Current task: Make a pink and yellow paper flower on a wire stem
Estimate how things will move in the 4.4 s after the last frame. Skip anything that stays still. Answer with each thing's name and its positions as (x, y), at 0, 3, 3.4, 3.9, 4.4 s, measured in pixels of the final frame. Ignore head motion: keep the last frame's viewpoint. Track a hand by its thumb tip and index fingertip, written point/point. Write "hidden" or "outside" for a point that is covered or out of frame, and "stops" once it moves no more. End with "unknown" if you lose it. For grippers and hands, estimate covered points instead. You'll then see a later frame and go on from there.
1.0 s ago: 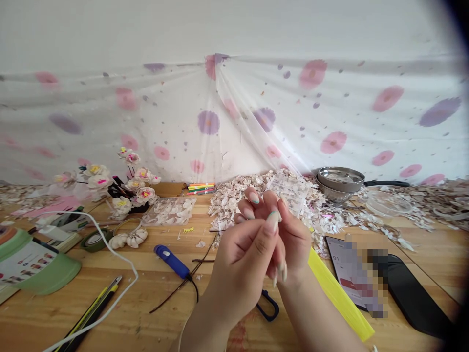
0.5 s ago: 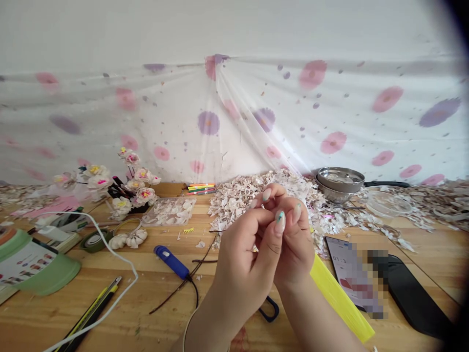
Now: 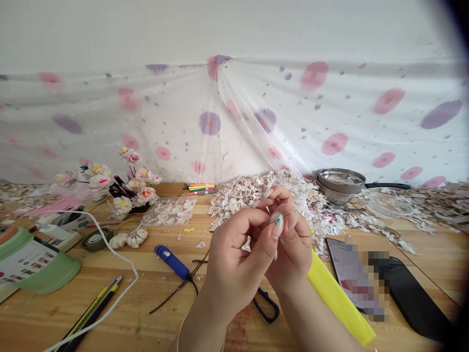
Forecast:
pink fringed paper strip: hidden (243, 246) (252, 232) (245, 218) (253, 225)
left hand: (278, 223)/(277, 238) (238, 201)/(235, 218) (254, 207)/(251, 214) (247, 200)/(248, 204) (254, 202)/(256, 211)
right hand: (285, 213)/(265, 228) (245, 233)/(246, 233) (261, 213)/(258, 219) (263, 204)/(261, 207) (258, 206)/(260, 213)

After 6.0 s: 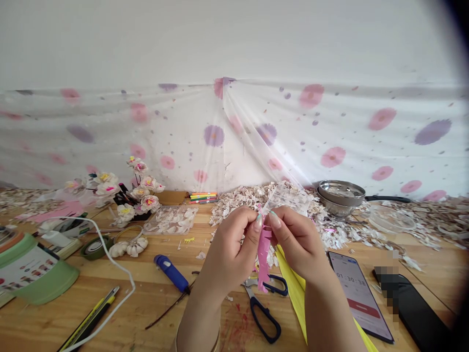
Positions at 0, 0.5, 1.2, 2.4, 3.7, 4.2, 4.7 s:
pink fringed paper strip: (264, 254) (266, 255) (271, 262) (262, 254) (271, 257) (270, 247) (271, 244)
left hand: (261, 220)/(261, 236) (266, 225)/(268, 243) (270, 231)/(267, 248) (259, 217)/(265, 228) (267, 223)/(271, 238) (265, 221)/(268, 234) (265, 222)/(268, 236)
right hand: (268, 220)/(270, 239) (270, 223)/(278, 247) (284, 223)/(277, 241) (263, 220)/(266, 233) (271, 218)/(277, 245) (277, 222)/(274, 234) (280, 213)/(275, 226)

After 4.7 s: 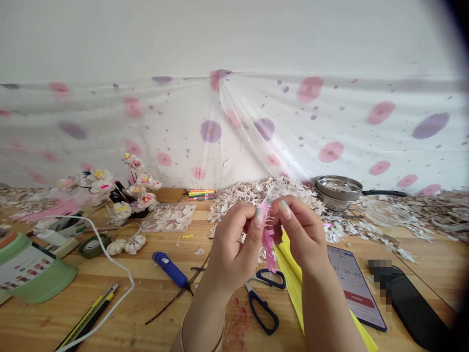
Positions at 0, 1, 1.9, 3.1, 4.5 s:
pink fringed paper strip: (268, 240) (270, 246) (263, 236) (263, 234) (276, 246)
left hand: (262, 217)/(265, 231) (260, 219)/(260, 233) (257, 207)/(257, 228) (255, 205)/(254, 229) (269, 215)/(268, 239)
right hand: (277, 208)/(273, 221) (269, 209)/(276, 236) (262, 212)/(264, 223) (277, 211)/(275, 210) (271, 227)/(271, 220)

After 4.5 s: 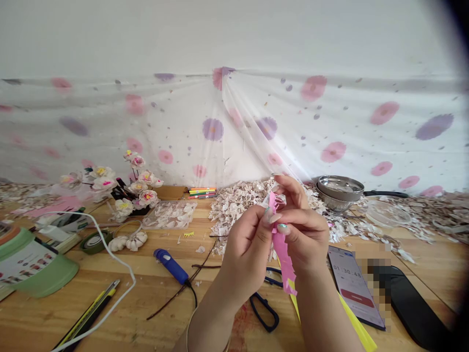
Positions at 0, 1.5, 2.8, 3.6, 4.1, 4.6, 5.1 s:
pink fringed paper strip: (281, 244) (291, 246) (293, 245) (294, 243) (273, 240) (275, 240) (278, 248)
left hand: (274, 213)/(272, 238) (277, 225)/(294, 235) (279, 224)/(293, 232) (281, 227)/(291, 235) (266, 221)/(268, 242) (267, 218)/(267, 238) (273, 221)/(276, 233)
right hand: (275, 225)/(276, 219) (290, 222)/(282, 227) (293, 216)/(287, 226) (302, 211)/(293, 224) (281, 227)/(269, 225) (276, 222)/(276, 228) (277, 218)/(286, 237)

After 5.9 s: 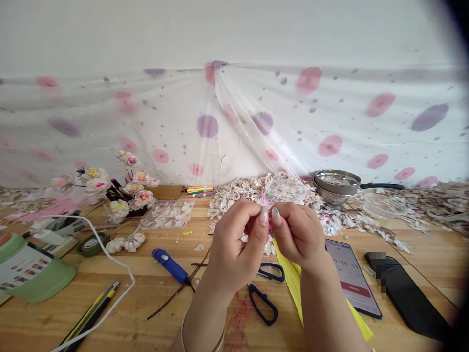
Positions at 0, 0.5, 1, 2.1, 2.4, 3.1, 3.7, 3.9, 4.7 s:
pink fringed paper strip: (268, 221) (269, 200) (271, 240) (292, 227) (289, 234) (290, 238) (276, 231) (275, 233) (273, 229)
left hand: (266, 217)/(270, 228) (265, 218)/(273, 217) (268, 209)/(273, 215) (266, 222)/(277, 227) (265, 224)/(275, 222) (263, 223)/(277, 224) (264, 216)/(271, 218) (263, 216)/(271, 215) (259, 213)/(267, 213)
right hand: (268, 217)/(271, 230) (270, 200)/(283, 232) (275, 217)/(265, 216) (273, 202)/(274, 211) (281, 206)/(278, 213) (293, 212)/(271, 199) (275, 208)/(270, 207) (271, 208)/(267, 201) (268, 201)/(254, 194)

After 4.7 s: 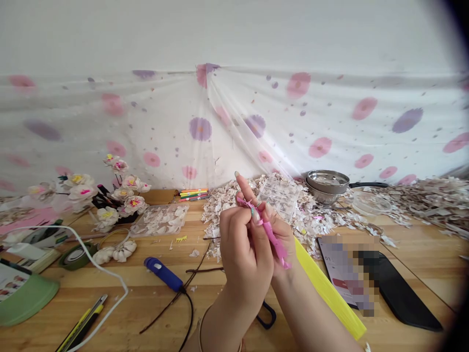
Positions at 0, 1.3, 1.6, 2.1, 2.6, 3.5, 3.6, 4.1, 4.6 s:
pink fringed paper strip: (269, 233) (273, 236) (275, 238) (278, 241) (266, 238) (270, 244) (271, 244) (266, 232) (259, 212)
left hand: (255, 217)/(263, 217) (258, 222)/(267, 218) (262, 222)/(270, 220) (264, 216)/(272, 222) (256, 223)/(262, 229) (261, 224)/(266, 231) (261, 224)/(266, 231) (259, 221)/(263, 226) (263, 224)/(267, 233)
right hand: (263, 205)/(249, 198) (271, 205)/(266, 216) (281, 215)/(272, 217) (270, 207)/(260, 214) (269, 218)/(270, 225) (269, 214)/(283, 244) (271, 211)/(282, 243) (265, 218)/(268, 233) (265, 213)/(278, 247)

